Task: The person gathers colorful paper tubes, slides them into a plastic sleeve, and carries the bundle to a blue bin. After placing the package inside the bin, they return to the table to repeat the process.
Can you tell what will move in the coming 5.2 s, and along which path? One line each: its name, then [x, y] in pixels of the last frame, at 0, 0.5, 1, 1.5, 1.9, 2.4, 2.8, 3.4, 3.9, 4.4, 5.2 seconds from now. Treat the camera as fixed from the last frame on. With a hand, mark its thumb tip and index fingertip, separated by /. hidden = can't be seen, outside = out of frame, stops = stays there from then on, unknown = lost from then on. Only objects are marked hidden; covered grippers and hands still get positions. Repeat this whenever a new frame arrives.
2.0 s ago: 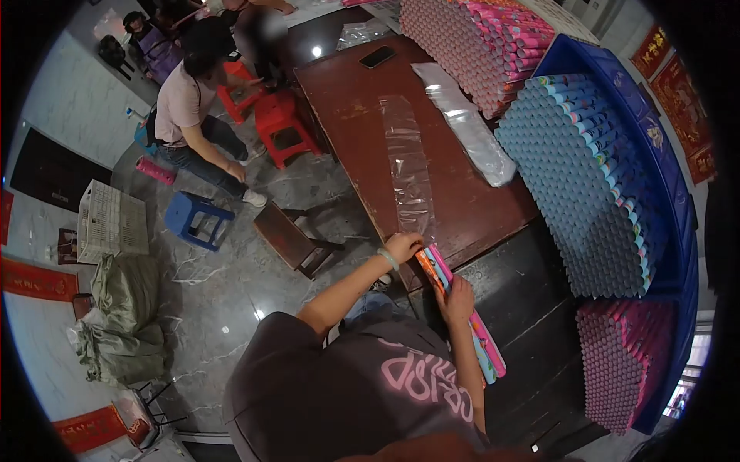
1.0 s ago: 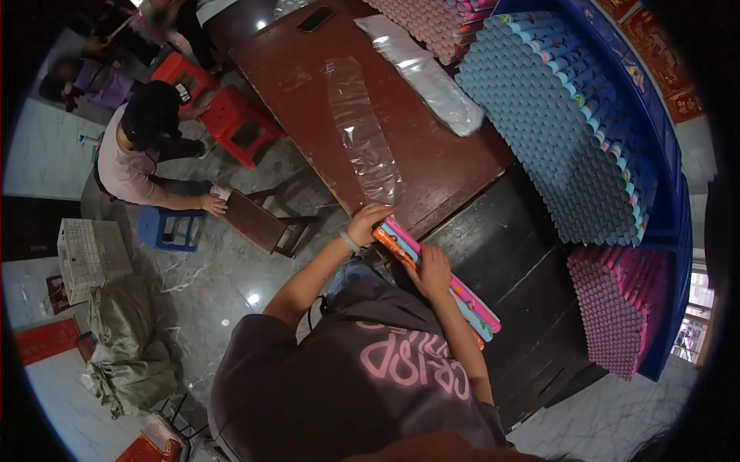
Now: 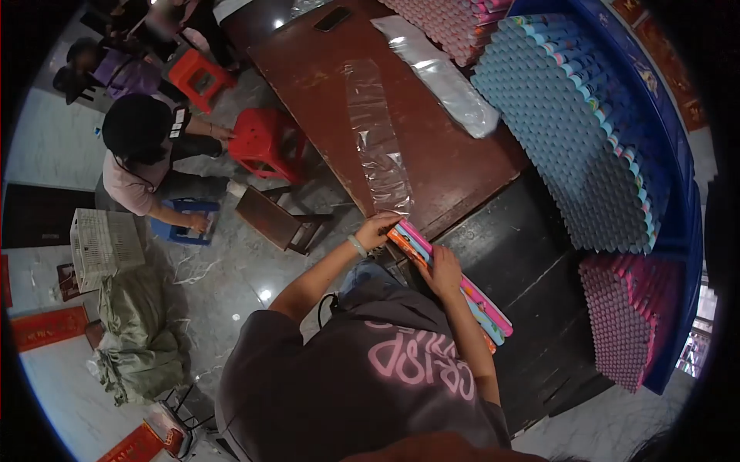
bundle of three colorful paper tubes: [453, 283] [455, 281] [449, 280] [449, 279] [451, 279] [453, 274] [456, 272] [465, 297] [460, 294] [477, 315] [488, 311]
clear plastic sleeve: [377, 139] [367, 139] [369, 140] [367, 137] [366, 136] [359, 153] [357, 162] [379, 178] [386, 181] [424, 199] [484, 298]
left hand: [391, 235]/[402, 217] [388, 225]/[399, 205] [393, 237]/[399, 214] [387, 235]/[395, 213] [381, 230]/[400, 213] [402, 240]/[420, 226] [406, 225]/[422, 208] [425, 243]/[453, 229] [417, 253]/[441, 244] [452, 283]/[471, 274] [493, 370]/[514, 359]
right hand: [419, 262]/[434, 247] [423, 258]/[438, 243] [413, 263]/[427, 244] [413, 259]/[428, 240] [415, 255]/[430, 237] [416, 247]/[433, 232] [416, 247]/[434, 231] [432, 263]/[452, 249] [486, 317]/[509, 308] [518, 379]/[519, 359] [512, 379]/[516, 369]

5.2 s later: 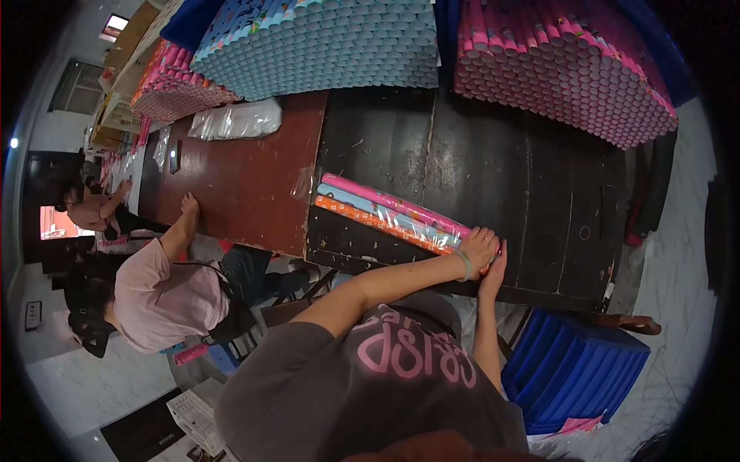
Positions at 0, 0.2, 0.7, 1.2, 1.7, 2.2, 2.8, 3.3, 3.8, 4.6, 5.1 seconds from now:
bundle of three colorful paper tubes: [404, 223] [407, 223] [383, 216] [378, 218] [382, 221] [378, 219] [375, 219] [371, 213] [377, 216] stops
left hand: [480, 265]/[491, 236] [437, 258]/[462, 212] [445, 260]/[463, 227] [415, 253]/[424, 201] [364, 234]/[365, 196] [369, 236]/[373, 194] [370, 235]/[371, 199] [341, 220]/[339, 179] [333, 218]/[333, 187] [336, 202]/[343, 191] [367, 206]/[371, 197]
right hand: [501, 258]/[503, 242] [507, 266]/[510, 250] [471, 252]/[478, 235] [476, 244]/[487, 229] [509, 256]/[519, 247] [502, 254]/[505, 246] [475, 241]/[488, 234] [472, 238]/[484, 229] [471, 235]/[485, 229] [478, 230]/[489, 227] [479, 229]/[487, 229]

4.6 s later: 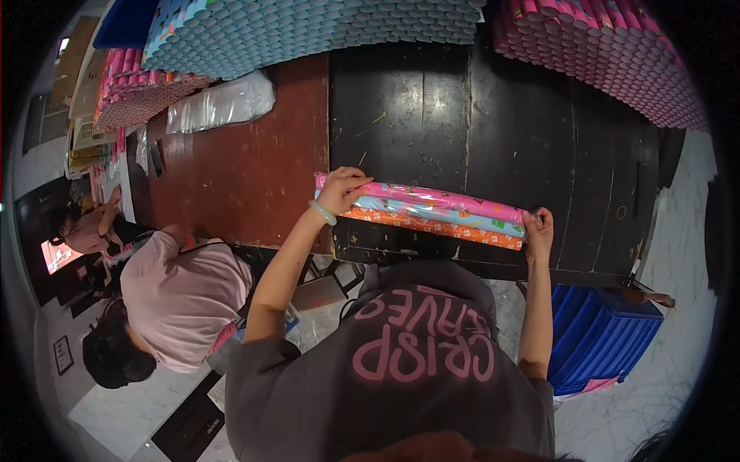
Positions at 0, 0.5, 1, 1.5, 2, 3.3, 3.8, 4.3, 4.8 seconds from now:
bundle of three colorful paper tubes: [420, 210] [418, 212] [417, 214] [420, 215] [421, 216] [418, 222] [442, 251] stops
clear plastic sleeve: [423, 210] [422, 211] [420, 214] [426, 214] [428, 216] [432, 223] [453, 257] [463, 264] [445, 257]
left hand: [364, 193]/[371, 179] [404, 197]/[406, 185] [341, 196]/[333, 181] [402, 225]/[392, 181] [404, 233]/[393, 184] [409, 237]/[403, 191] [423, 260]/[436, 218] [424, 260]/[437, 217] [418, 259]/[440, 219]
right hand: [525, 214]/[536, 210] [526, 213]/[533, 213] [527, 213]/[537, 213] [526, 226]/[544, 201] [515, 239]/[538, 209] [541, 257]/[559, 239] [550, 313]/[556, 301] [542, 304]/[538, 301] [490, 315]/[489, 312]

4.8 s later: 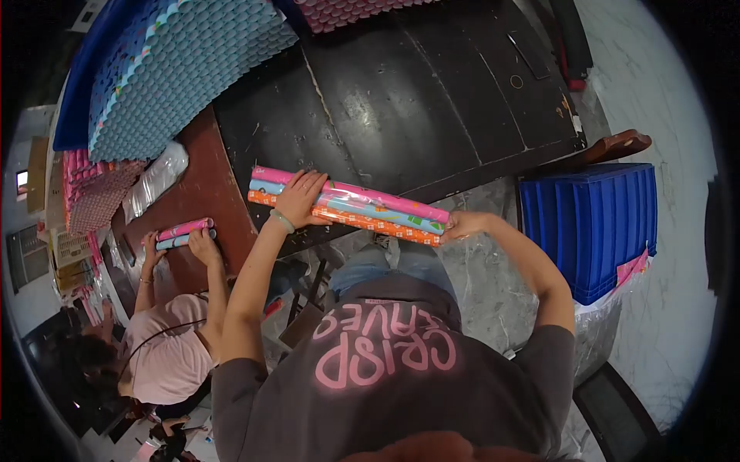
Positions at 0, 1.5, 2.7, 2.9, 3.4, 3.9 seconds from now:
bundle of three colorful paper tubes: [347, 207] [536, 382] [630, 306] [627, 299] [631, 288] [634, 271]
clear plastic sleeve: [353, 208] [533, 381] [627, 306] [625, 299] [629, 289] [632, 272]
left hand: [329, 221]/[325, 174] [573, 337]/[575, 335] [633, 282]/[631, 279] [634, 275]/[632, 271] [633, 291]/[638, 279] [638, 279]/[637, 267]
right hand: [441, 246]/[441, 246] [488, 427]/[491, 422] [623, 344]/[620, 343] [617, 337]/[614, 336] [619, 317]/[617, 314] [625, 286]/[622, 287]

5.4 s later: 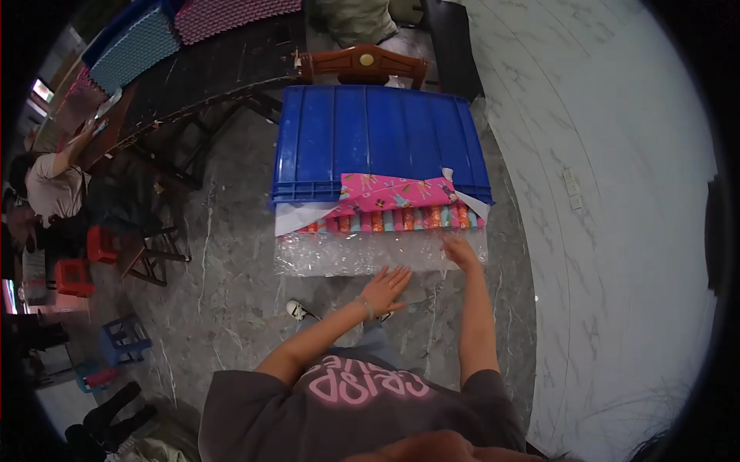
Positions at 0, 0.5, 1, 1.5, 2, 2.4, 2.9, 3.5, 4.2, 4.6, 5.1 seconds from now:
bundle of three colorful paper tubes: hidden hidden [98, 131] [98, 131] [98, 131] [90, 138] [96, 138] [115, 116] [121, 121] [123, 116] [125, 113]
left hand: [406, 305]/[409, 273] [159, 312]/[153, 303] [119, 270]/[118, 264] [101, 193]/[101, 187] [95, 112]/[95, 105] [87, 115]/[87, 108] [84, 116]/[82, 110] [112, 112]/[110, 104] [118, 124]/[121, 116] [119, 116]/[122, 111] [118, 113]/[122, 106]
right hand: [444, 238]/[443, 246] [419, 330]/[419, 332] [294, 229]/[297, 228] [171, 180]/[174, 178] [108, 121]/[106, 113] [102, 129]/[99, 114] [105, 127]/[104, 116] [131, 111]/[132, 102] stops

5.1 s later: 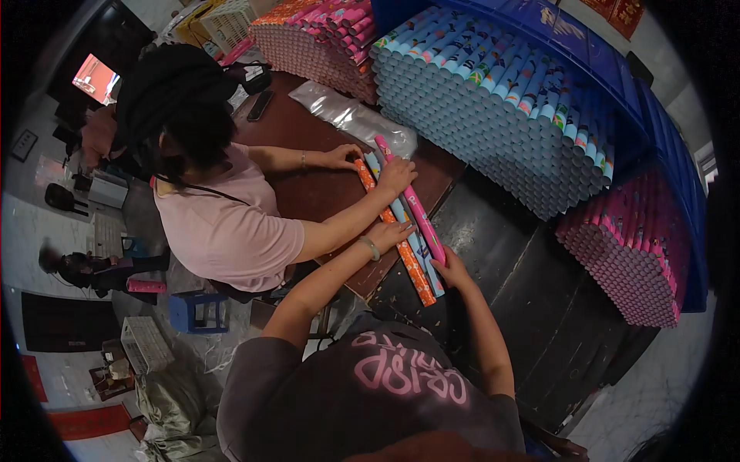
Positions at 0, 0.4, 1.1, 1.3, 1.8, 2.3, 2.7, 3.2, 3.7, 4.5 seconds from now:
right hand: [431, 262]/[436, 247] [433, 259]/[441, 247] [433, 261]/[439, 250] [433, 260]/[439, 248] [419, 254]/[430, 231] [419, 253]/[418, 231] [408, 256]/[421, 230] [407, 256]/[417, 229] [407, 257]/[417, 227] [413, 260]/[421, 234]

